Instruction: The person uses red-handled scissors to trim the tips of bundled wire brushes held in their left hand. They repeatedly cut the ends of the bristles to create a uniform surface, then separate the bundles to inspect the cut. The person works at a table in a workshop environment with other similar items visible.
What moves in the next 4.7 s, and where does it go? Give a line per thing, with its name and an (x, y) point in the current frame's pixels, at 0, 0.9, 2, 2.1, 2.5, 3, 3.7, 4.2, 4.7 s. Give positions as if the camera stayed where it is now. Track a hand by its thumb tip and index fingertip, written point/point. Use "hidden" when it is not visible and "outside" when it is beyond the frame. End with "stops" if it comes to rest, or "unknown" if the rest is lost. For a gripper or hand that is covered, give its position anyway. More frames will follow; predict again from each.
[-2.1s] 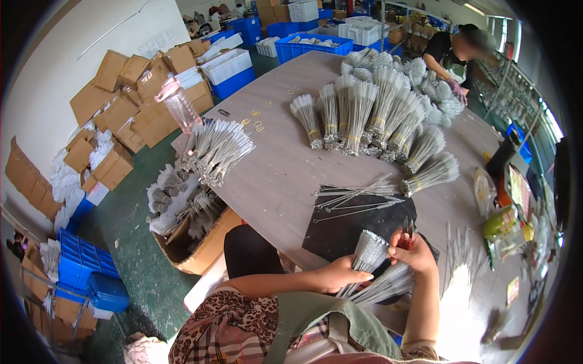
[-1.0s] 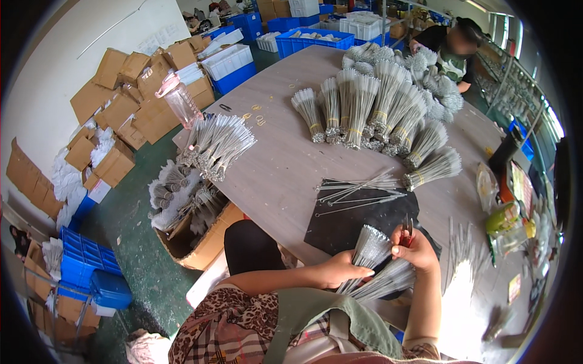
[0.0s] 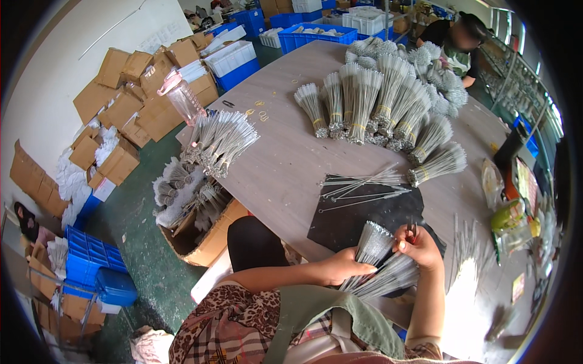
red-handled scissors: (411, 232) (407, 230) (406, 232) (406, 232) (406, 231) (405, 226) (402, 224) (401, 229) (400, 230)
right hand: (398, 248)/(405, 244) (390, 247)/(398, 237) (393, 244)/(397, 237) (393, 245)/(397, 237) (392, 246)/(396, 237) (392, 242)/(398, 234) (387, 242)/(393, 234) (385, 246)/(390, 239) (385, 245)/(390, 241)

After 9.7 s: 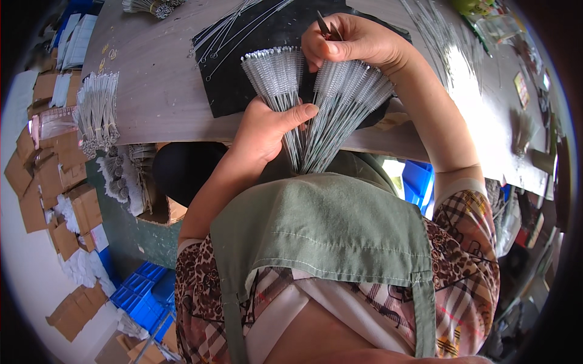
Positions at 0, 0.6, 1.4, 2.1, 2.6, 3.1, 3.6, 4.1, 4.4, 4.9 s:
red-handled scissors: (327, 31) (318, 29) (320, 34) (322, 31) (319, 28) (280, 15) (303, 28) (296, 30) (285, 33) (290, 38)
left hand: (312, 107)/(307, 99) (299, 106)/(300, 96) (300, 105)/(301, 90) (292, 110)/(292, 93) (299, 109)/(298, 91) (302, 106)/(303, 91) (297, 109)/(294, 101) (296, 106)/(292, 91) (291, 111)/(292, 95) (291, 110)/(291, 91)
right hand: (318, 66)/(317, 57) (305, 62)/(287, 42) (306, 66)/(308, 54) (307, 67)/(301, 53) (303, 48)/(312, 51) (266, 48)/(284, 44) (291, 72)/(298, 59) (286, 65)/(291, 54) (286, 68)/(284, 54) (290, 69)/(293, 56)

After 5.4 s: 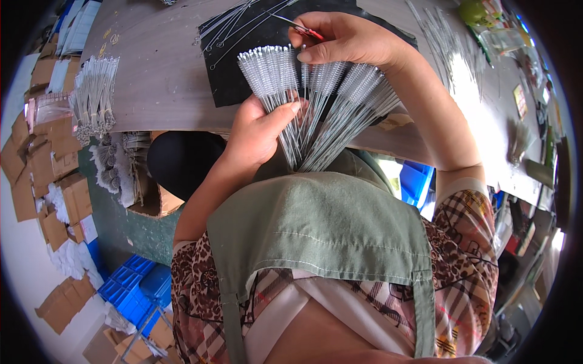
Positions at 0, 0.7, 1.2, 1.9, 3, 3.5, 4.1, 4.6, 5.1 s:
red-handled scissors: (302, 28) (299, 22) (313, 30) (317, 25) (286, 19) (283, 22) (288, 22) (280, 23) (285, 29)
left hand: (294, 105)/(297, 91) (305, 105)/(301, 89) (301, 105)/(300, 91) (301, 106)/(296, 97) (290, 102)/(289, 94) (298, 103)/(296, 99) (286, 98)/(289, 91) stops
right hand: (301, 61)/(297, 47) (298, 63)/(297, 50) (306, 66)/(313, 56) (308, 66)/(309, 53) (278, 61)/(288, 47) (279, 57)/(280, 48) (280, 57)/(283, 48) (280, 59)/(286, 49) (286, 62)/(292, 54)

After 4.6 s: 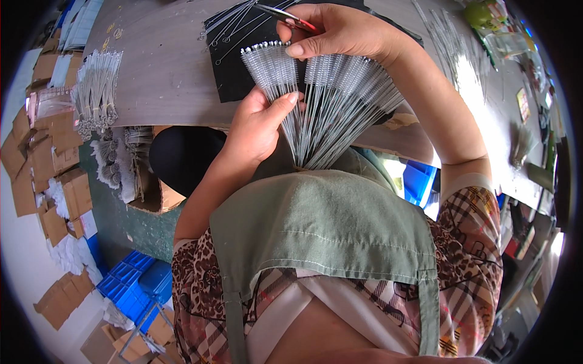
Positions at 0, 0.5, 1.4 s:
right hand: (289, 55)/(295, 45) (295, 59)/(300, 50) (280, 36)/(290, 44)

